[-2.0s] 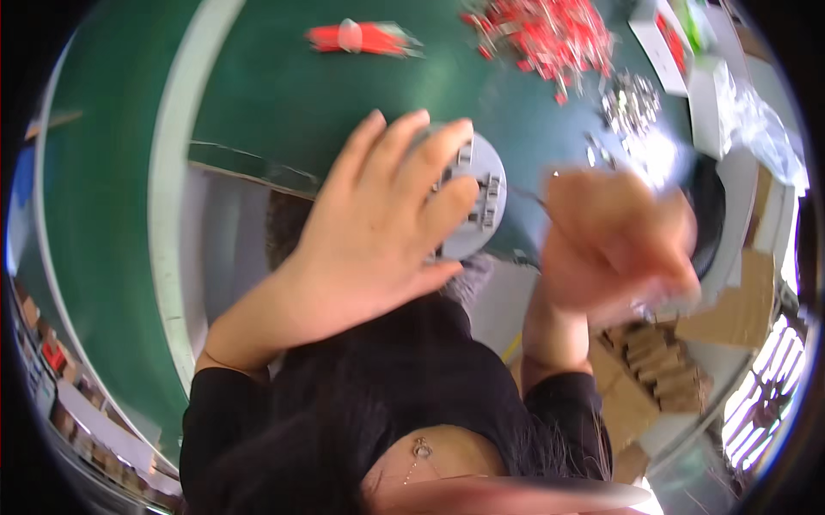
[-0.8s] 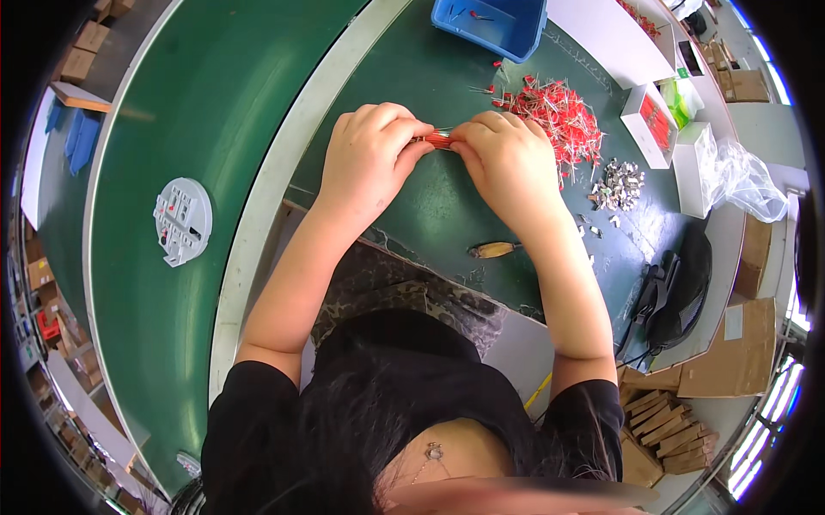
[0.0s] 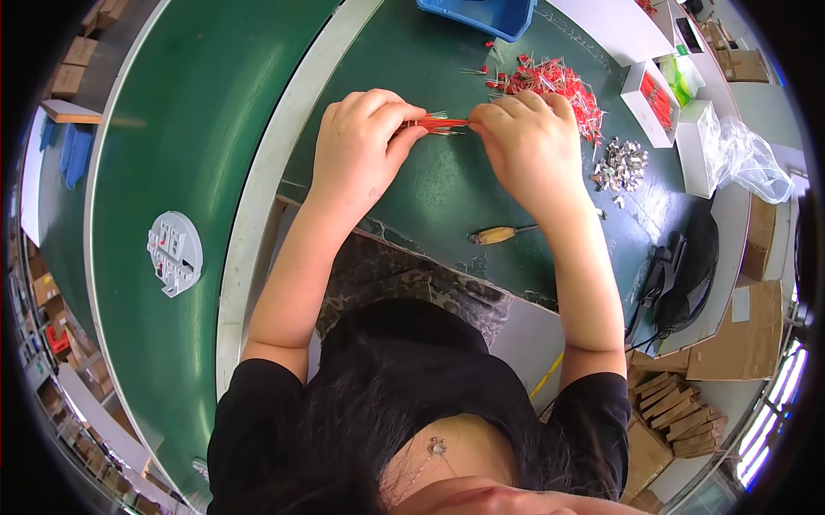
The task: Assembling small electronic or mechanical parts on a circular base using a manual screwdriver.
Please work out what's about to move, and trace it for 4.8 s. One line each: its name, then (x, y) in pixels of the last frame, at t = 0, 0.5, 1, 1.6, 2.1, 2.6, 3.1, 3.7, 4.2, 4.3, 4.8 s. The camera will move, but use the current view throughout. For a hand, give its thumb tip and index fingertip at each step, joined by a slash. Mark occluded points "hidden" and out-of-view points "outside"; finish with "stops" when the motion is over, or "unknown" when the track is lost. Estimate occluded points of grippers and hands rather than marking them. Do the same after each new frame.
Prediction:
banded bundle of red wires: (428, 124) (402, 121) (376, 120) stops
single red wire: (459, 122) (494, 160) (456, 194) (429, 196) (433, 206) (439, 181) (452, 165) (444, 190) (446, 184) (447, 181) (455, 164)
left hand: (422, 130)/(419, 115) (476, 167)/(479, 148) (455, 200)/(450, 196) (427, 208)/(429, 192) (434, 200)/(430, 184) (425, 186)/(427, 174) (441, 171)/(437, 162) (444, 197)/(446, 178) (440, 190)/(443, 173) (444, 185)/(445, 169) (427, 153)/(438, 139)
right hand: (481, 123)/(486, 117) (513, 162)/(517, 155) (467, 206)/(464, 187) (436, 202)/(440, 190) (429, 216)/(418, 201) (436, 197)/(425, 186) (446, 181)/(443, 173) (444, 194)/(449, 186) (444, 193)/(453, 186) (444, 191)/(453, 186) (453, 176)/(465, 169)

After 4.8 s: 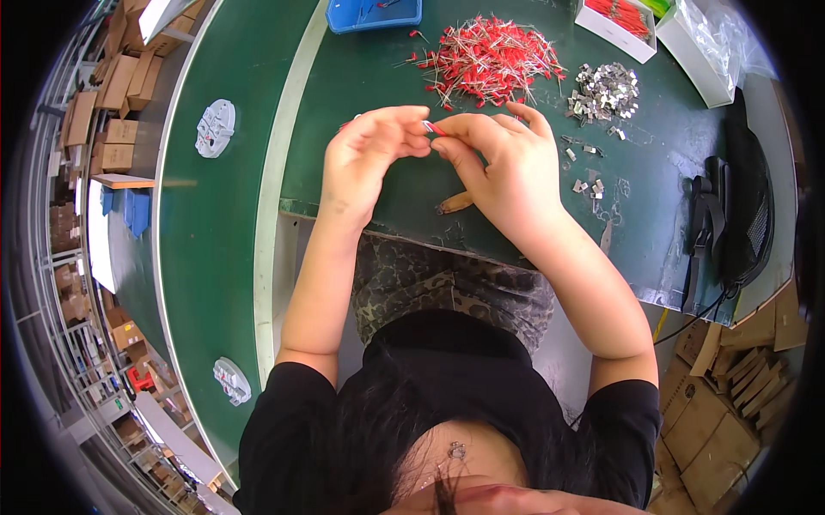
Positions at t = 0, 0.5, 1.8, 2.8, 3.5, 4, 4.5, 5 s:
grey round plastic base: (215, 129) (212, 146) (358, 180) (457, 187) (455, 176) (444, 193) stops
single red wire: (436, 129) (632, 7) hidden hidden hidden hidden hidden hidden
small resistor with wire leads: hidden hidden hidden (433, 108) (454, 160) (467, 195) stops
small metal contact clip: hidden hidden hidden (545, 196) hidden hidden (486, 231) (499, 207)
left hand: (399, 122)/(415, 113) (220, 154)/(202, 140) (387, 250)/(369, 150) (412, 116)/(422, 104) (441, 205)/(442, 191) (450, 205)/(450, 193) (438, 199)/(442, 189) (436, 200)/(441, 189)
right hand: (442, 142)/(448, 131) (638, 18)/(638, 11) (494, 222)/(482, 205) (561, 201)/(555, 185) (581, 192)/(571, 178) (508, 224)/(501, 209) (498, 247)/(488, 227) (511, 212)/(507, 192)

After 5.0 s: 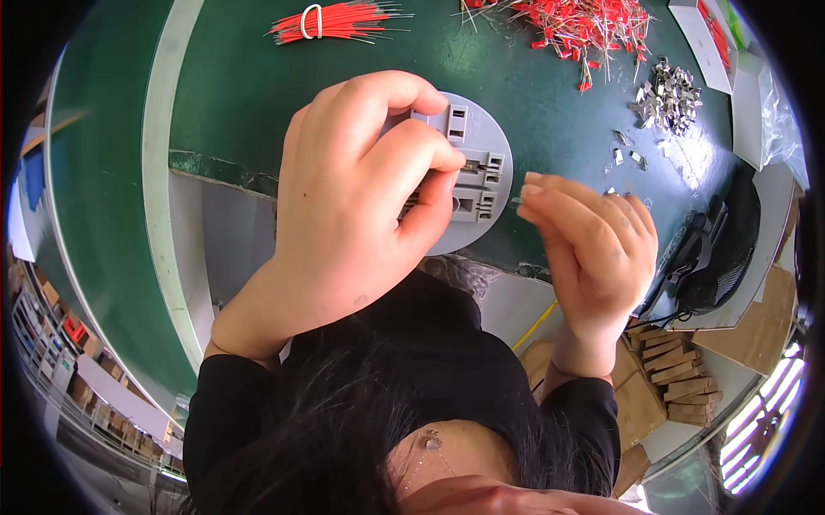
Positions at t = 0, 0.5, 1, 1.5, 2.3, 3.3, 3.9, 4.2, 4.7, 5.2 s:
small resistor with wire leads: (469, 165) (474, 172) (474, 174) (477, 178) (479, 179) hidden hidden (478, 185) stops
small metal contact clip: (517, 201) (519, 191) (510, 191) (512, 187) (510, 184) (511, 186) (513, 190) (502, 189) (504, 184) (498, 191)
left hand: (421, 163)/(440, 158) (422, 175)/(438, 170) (422, 176)/(438, 172) (419, 183)/(442, 171) (421, 184)/(444, 174) (424, 188)/(449, 171) (432, 189)/(455, 173) (426, 190)/(443, 177) (423, 179)/(439, 172) (429, 183)/(438, 177)
right hand: (528, 207)/(540, 193) (524, 200)/(536, 185) (522, 199)/(529, 183) (529, 191)/(530, 177) (532, 201)/(521, 166) (540, 188)/(527, 178) (531, 192)/(520, 178) (525, 206)/(519, 191) (517, 202)/(520, 188) (529, 224)/(505, 190)

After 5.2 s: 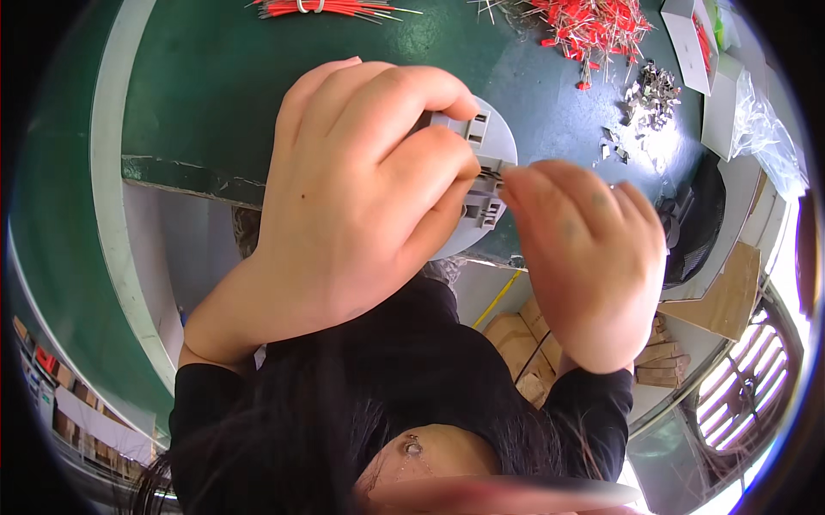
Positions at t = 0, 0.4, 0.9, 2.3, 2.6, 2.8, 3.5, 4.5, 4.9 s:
grey round plastic base: (440, 176) (449, 174) (419, 169) (447, 178) (453, 178) (444, 180) stops
wooden-handled screwdriver: hidden hidden hidden hidden (626, 261) (619, 246) (620, 182) (576, 164) (593, 125)
small resistor with wire leads: (483, 173) (468, 164) (448, 153) (483, 176) (490, 176) (485, 174) (487, 173) (484, 168) (479, 180)
small metal contact clip: (500, 179) hidden hidden (516, 193) hidden hidden hidden hidden hidden
left hand: (427, 170)/(447, 165) (436, 160)/(462, 156) (403, 157)/(426, 150) (433, 173)/(454, 166) (434, 171)/(456, 169) (435, 175)/(453, 170) (445, 182)/(455, 169) (444, 173)/(459, 163) (438, 181)/(455, 175)
right hand: (529, 211)/(512, 179) (514, 225)/(494, 166) (557, 197)/(560, 180) (505, 202)/(531, 189) (697, 316)/(694, 302) (729, 359)/(716, 333) (738, 249)/(709, 226) unknown

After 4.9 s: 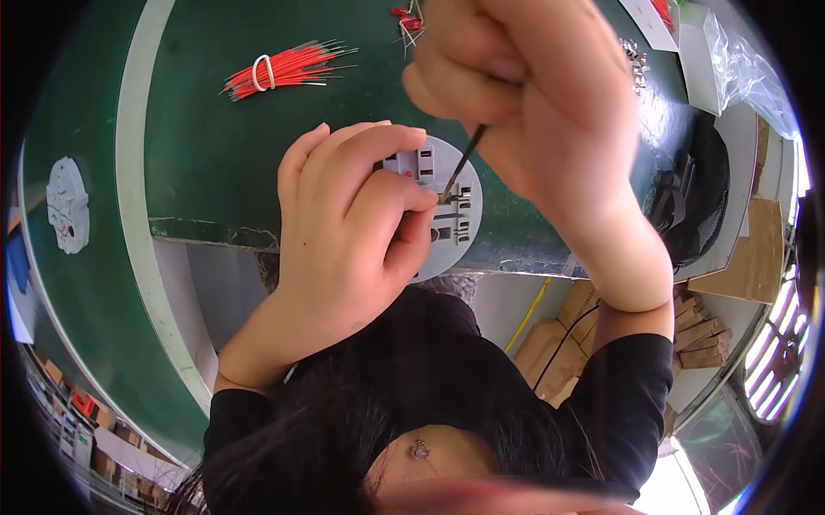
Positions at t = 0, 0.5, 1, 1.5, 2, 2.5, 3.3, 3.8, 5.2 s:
grey round plastic base: (412, 207) (409, 196) (395, 184) (421, 165) (374, 108) (346, 108) (314, 106) (318, 72) (326, 23)
wooden-handled screwdriver: (482, 129) (549, 260) (571, 206) (583, 156) (427, 8) outside (343, 12) outside hidden
small resistor with wire leads: (443, 198) (434, 185) (424, 170) (451, 150) (396, 92) (369, 92) (338, 92) (342, 59) (356, 17)
left hand: (411, 206)/(416, 199) (405, 190)/(410, 184) (396, 176)/(402, 164) (423, 156)/(432, 142) (374, 107)/(369, 85) (348, 110)/(341, 87) (318, 109)/(308, 88) (322, 79)/(313, 57) (321, 30)/(322, 11)

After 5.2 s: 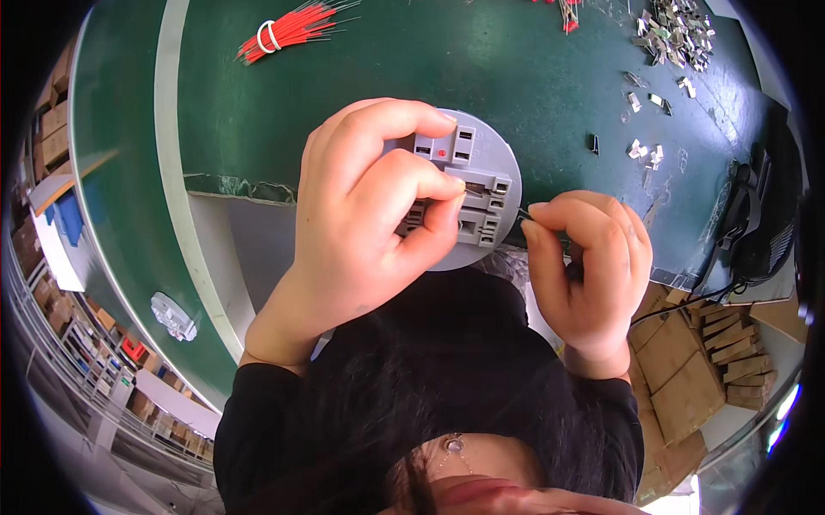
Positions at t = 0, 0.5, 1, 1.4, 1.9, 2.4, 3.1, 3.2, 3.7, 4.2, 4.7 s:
grey round plastic base: (441, 189) (427, 213) (429, 225) (423, 228) (430, 235) (428, 237) (416, 246) (412, 245) (420, 247) (430, 256) (431, 237)
wooden-handled screwdriver: hidden hidden hidden hidden hidden hidden hidden hidden hidden (532, 365) (482, 336)
small resistor with wire leads: (472, 188) (460, 215) (461, 229) (455, 231) (463, 241) (460, 241) (457, 243) (457, 243) (455, 245) (465, 251) (473, 238)
small metal contact clip: (523, 214) (500, 230) (503, 245) (492, 247) (499, 253) (489, 262) (482, 243) (478, 240) hidden hidden hidden
left hand: (434, 186)/(439, 183) (422, 208)/(418, 212) (422, 217)/(418, 227) (418, 222)/(412, 229) (421, 229)/(420, 234) (420, 231)/(417, 235) (421, 233)/(408, 239) (418, 233)/(404, 239) (419, 233)/(411, 244) (425, 240)/(423, 251) (424, 306)/(436, 261)
right hand: (524, 220)/(542, 214) (497, 228)/(512, 229) (500, 241)/(513, 244) (501, 241)/(503, 247) (507, 247)/(513, 252) (508, 246)/(504, 249) (503, 265)/(489, 255) (505, 265)/(488, 251) (531, 332)/(496, 279) outside outside

